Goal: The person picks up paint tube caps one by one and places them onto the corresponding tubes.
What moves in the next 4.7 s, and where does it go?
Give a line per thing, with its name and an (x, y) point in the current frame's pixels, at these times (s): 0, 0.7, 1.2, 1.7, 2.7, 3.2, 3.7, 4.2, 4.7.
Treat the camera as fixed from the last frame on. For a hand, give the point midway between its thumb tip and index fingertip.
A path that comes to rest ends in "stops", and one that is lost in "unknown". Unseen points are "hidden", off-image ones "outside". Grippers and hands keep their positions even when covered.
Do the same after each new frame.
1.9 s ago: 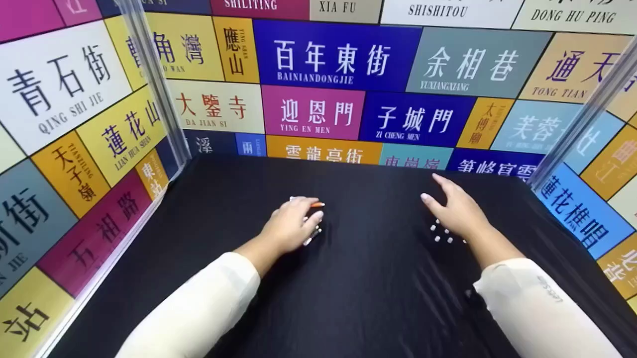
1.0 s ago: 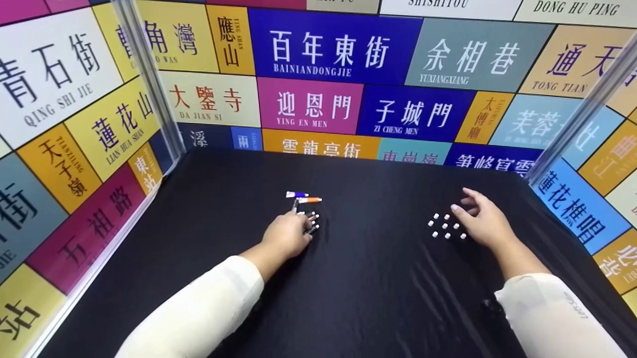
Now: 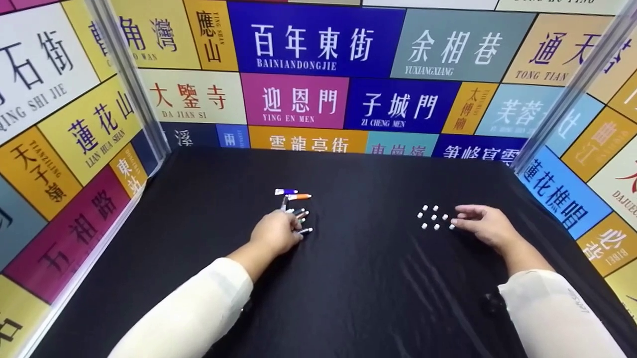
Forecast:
black paint tube: (303, 232) (305, 228) (303, 223) (307, 220) (310, 205) (313, 202) (316, 203) (323, 205) (333, 208)
small white tube cap: (452, 227) (451, 225) (452, 220) (453, 215) (444, 203) (434, 199) (426, 197) (414, 199) (408, 201)
left hand: (306, 230) (309, 227) (310, 221) (313, 219) (318, 203) (321, 200) (324, 202) (333, 203) (341, 206)
right hand: (458, 212) (454, 221) (455, 215) (456, 211) (448, 199) (439, 193) (432, 192) (420, 194) (413, 197)

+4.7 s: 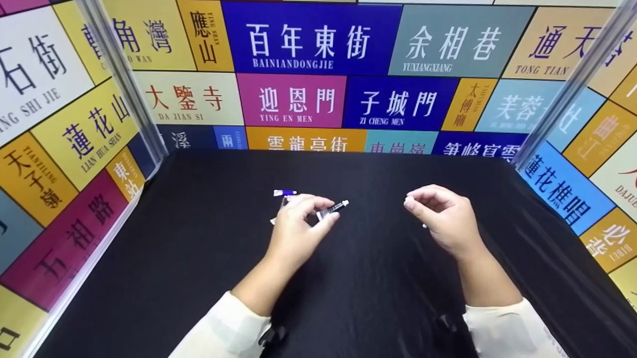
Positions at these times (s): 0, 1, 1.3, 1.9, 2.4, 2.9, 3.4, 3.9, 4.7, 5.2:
black paint tube: (332, 209) (347, 222) (349, 225) (354, 229) stops
small white tube cap: (408, 201) (394, 213) (387, 220) (379, 226) (375, 229) stops
left hand: (340, 207) (357, 218) (360, 222) (363, 225) stops
right hand: (414, 196) (398, 211) (392, 219) (385, 225) stops

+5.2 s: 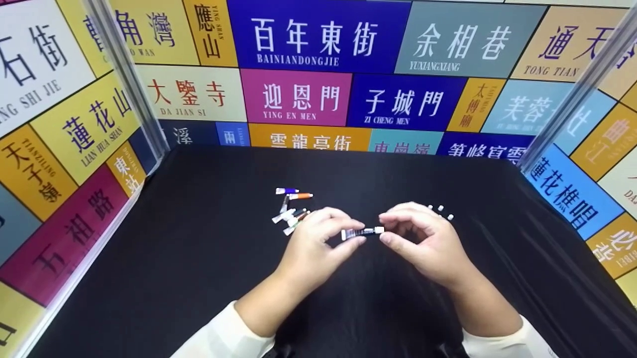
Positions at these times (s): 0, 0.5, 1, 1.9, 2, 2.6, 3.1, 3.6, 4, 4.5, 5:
right hand: (388, 225) (387, 230) (385, 230) (384, 229) (383, 229) (382, 227) (383, 224) (392, 214) (416, 199) (435, 193) (446, 195)

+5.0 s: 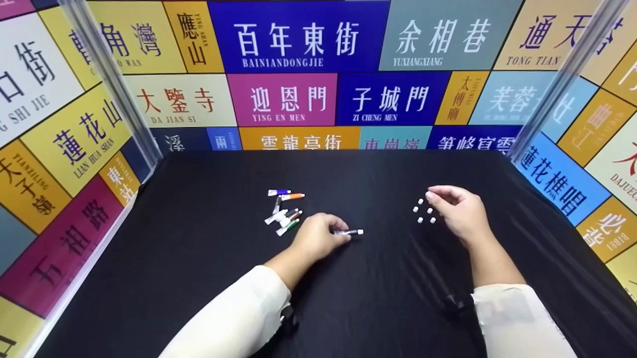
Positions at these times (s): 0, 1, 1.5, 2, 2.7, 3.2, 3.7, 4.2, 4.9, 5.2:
green paint tube: (288, 227) (288, 227) (288, 227) (288, 227) hidden hidden (293, 223) (292, 225) (295, 216) (299, 210)
small white tube cap: (433, 220) (433, 220) (433, 220) (430, 223) (433, 220) (433, 218) (431, 211) (428, 206) (421, 200) (415, 197)
left hand: (355, 229) (353, 236) (354, 235) (348, 226) (321, 210) (308, 212) (302, 218) (298, 225) (303, 214) (308, 209)
right hand: (434, 188) (443, 197) (439, 207) (435, 215) (437, 215) (436, 213) (436, 206) (432, 201) (424, 193) (419, 191)

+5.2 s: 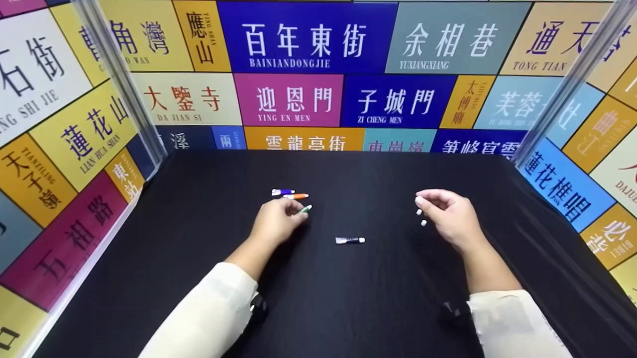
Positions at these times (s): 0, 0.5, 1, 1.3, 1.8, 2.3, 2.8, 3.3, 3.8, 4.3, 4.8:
green paint tube: (304, 210) (310, 207) (320, 210) (326, 210) (334, 211) (342, 217) (347, 221) (351, 227) (356, 231) stops
small white tube cap: (419, 200) (411, 197) (403, 198) (400, 200) (393, 203) (389, 207) (385, 212) (382, 218) (381, 224) stops
left hand: (311, 209) (320, 207) (331, 208) (338, 207) (347, 207) (356, 212) (362, 216) (366, 222) (370, 226) stops
right hand: (423, 193) (415, 192) (407, 193) (404, 195) (398, 199) (393, 202) (389, 211) (387, 218) (388, 223) (386, 225) (383, 225)

